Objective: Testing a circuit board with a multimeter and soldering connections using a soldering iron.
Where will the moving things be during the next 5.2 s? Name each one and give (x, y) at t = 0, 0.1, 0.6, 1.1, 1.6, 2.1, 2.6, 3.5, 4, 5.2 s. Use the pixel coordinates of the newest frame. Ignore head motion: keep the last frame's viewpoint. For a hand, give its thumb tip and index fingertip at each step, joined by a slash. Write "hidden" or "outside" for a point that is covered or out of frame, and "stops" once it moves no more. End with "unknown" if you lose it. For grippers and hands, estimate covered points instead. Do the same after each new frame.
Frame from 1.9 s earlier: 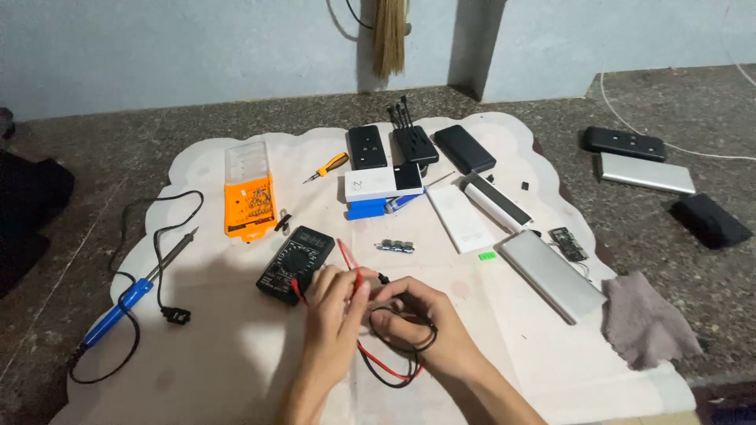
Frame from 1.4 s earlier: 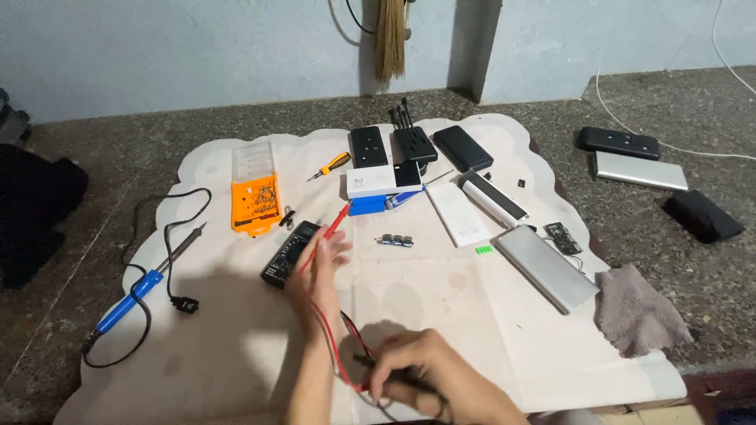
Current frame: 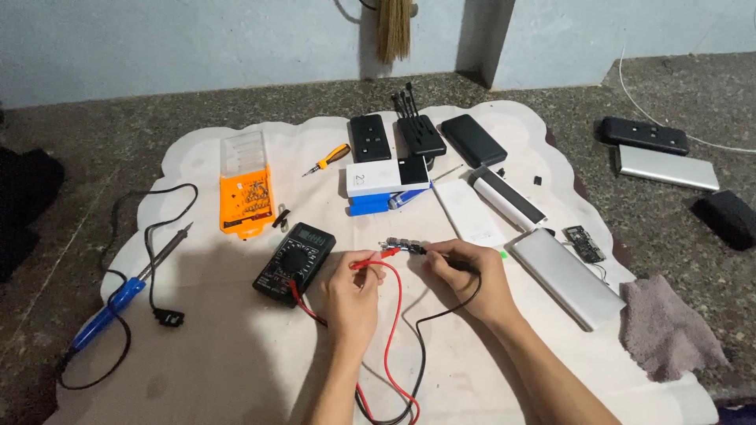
red multimeter probe: (378, 256) (378, 255) (380, 255) (391, 251) (363, 250) (362, 253) (366, 249) (379, 244) (378, 244) (296, 296)
left hand: (372, 263)/(377, 257) (370, 260)/(375, 256) (372, 260)/(379, 260) (391, 253)/(390, 247) (327, 239)/(363, 247) (340, 245)/(359, 253) (348, 240)/(367, 250) (383, 247)/(389, 247) (383, 244)/(388, 246) (289, 291)/(309, 286)

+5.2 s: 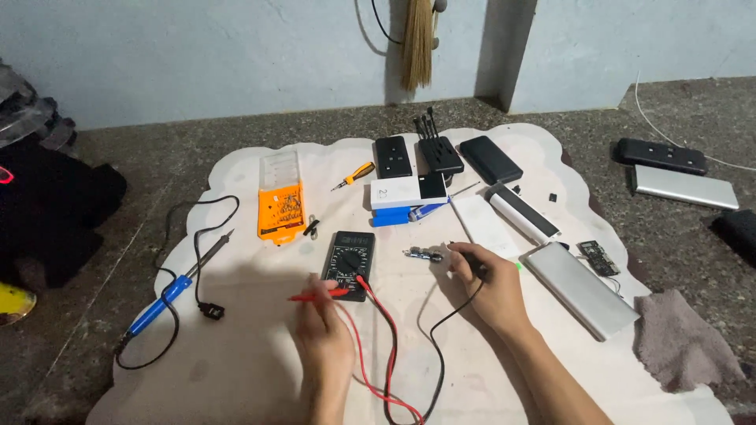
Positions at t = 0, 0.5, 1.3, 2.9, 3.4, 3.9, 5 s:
red multimeter probe: (321, 294) (388, 261) (402, 267) (293, 327) stops
black multimeter probe: (469, 259) (467, 268) (457, 268) (317, 302) stops
blue soldering iron: (175, 289) (175, 289) (175, 289) (201, 307) (116, 307) (300, 299) (510, 265)
left hand: (315, 288)/(333, 286) (399, 255)/(399, 249) (414, 260)/(412, 257) (196, 342)/(201, 348) (131, 352)/(121, 341) (311, 417)/(286, 329) (409, 262)/(406, 239)
right hand: (454, 254)/(446, 252) (453, 267)/(444, 258) (448, 268)/(441, 260) (227, 313)/(227, 293) unknown

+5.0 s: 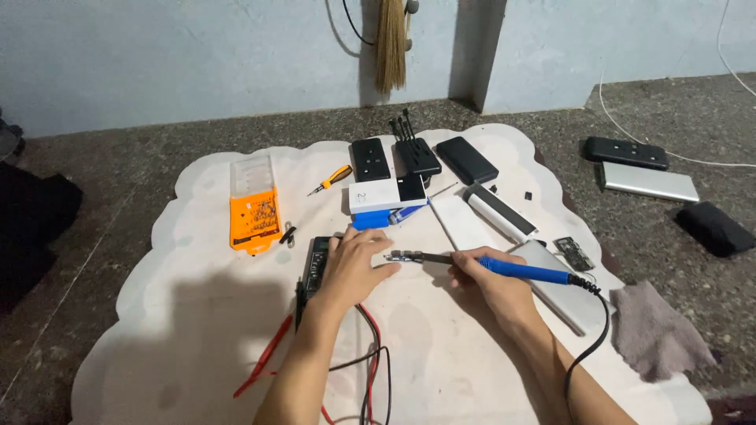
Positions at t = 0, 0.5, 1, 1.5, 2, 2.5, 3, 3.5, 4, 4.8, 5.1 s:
blue soldering iron: (496, 266) (499, 251) (499, 252) (500, 254) (498, 255) (499, 255) (500, 255) (520, 252) (505, 255) (497, 256) (498, 256)
right hand: (452, 254)/(450, 261) (456, 246)/(447, 251) (456, 248)/(449, 250) (458, 248)/(450, 251) (457, 250)/(450, 253) (459, 250)/(452, 252) (457, 251)/(451, 253) (482, 235)/(476, 242) (463, 245)/(457, 251) (457, 252)/(451, 254) (457, 252)/(450, 254)

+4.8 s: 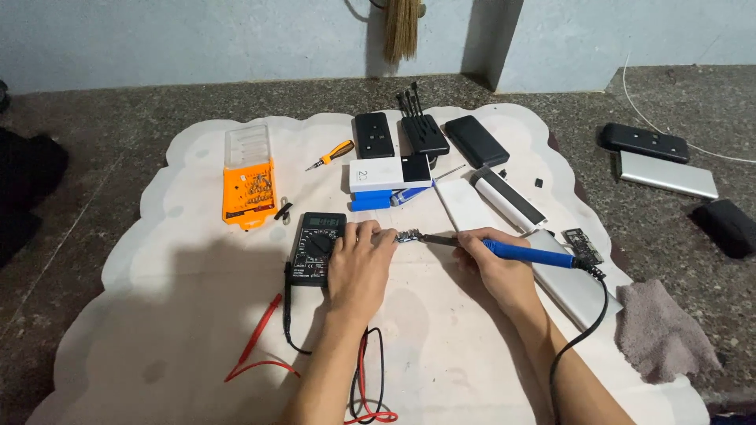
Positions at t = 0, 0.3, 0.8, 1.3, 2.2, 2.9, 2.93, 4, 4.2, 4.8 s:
blue soldering iron: (501, 248) (502, 248) (518, 246) (516, 245) (499, 249) stops
right hand: (457, 240)/(451, 243) (457, 241)/(449, 242) (477, 231)/(468, 236) (479, 231)/(472, 237) (458, 237)/(449, 241) stops

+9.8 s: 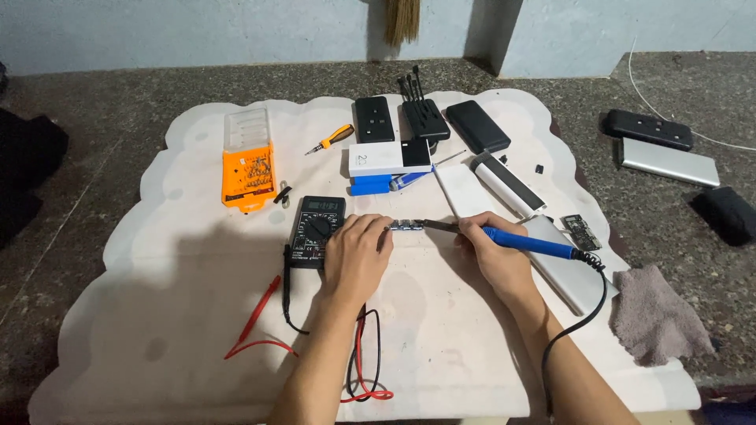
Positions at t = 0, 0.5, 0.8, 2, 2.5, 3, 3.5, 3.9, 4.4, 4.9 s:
blue soldering iron: (499, 236) (499, 236) (499, 237) (504, 236) (498, 238) (496, 239) (509, 237) (509, 238) (518, 238) (498, 240)

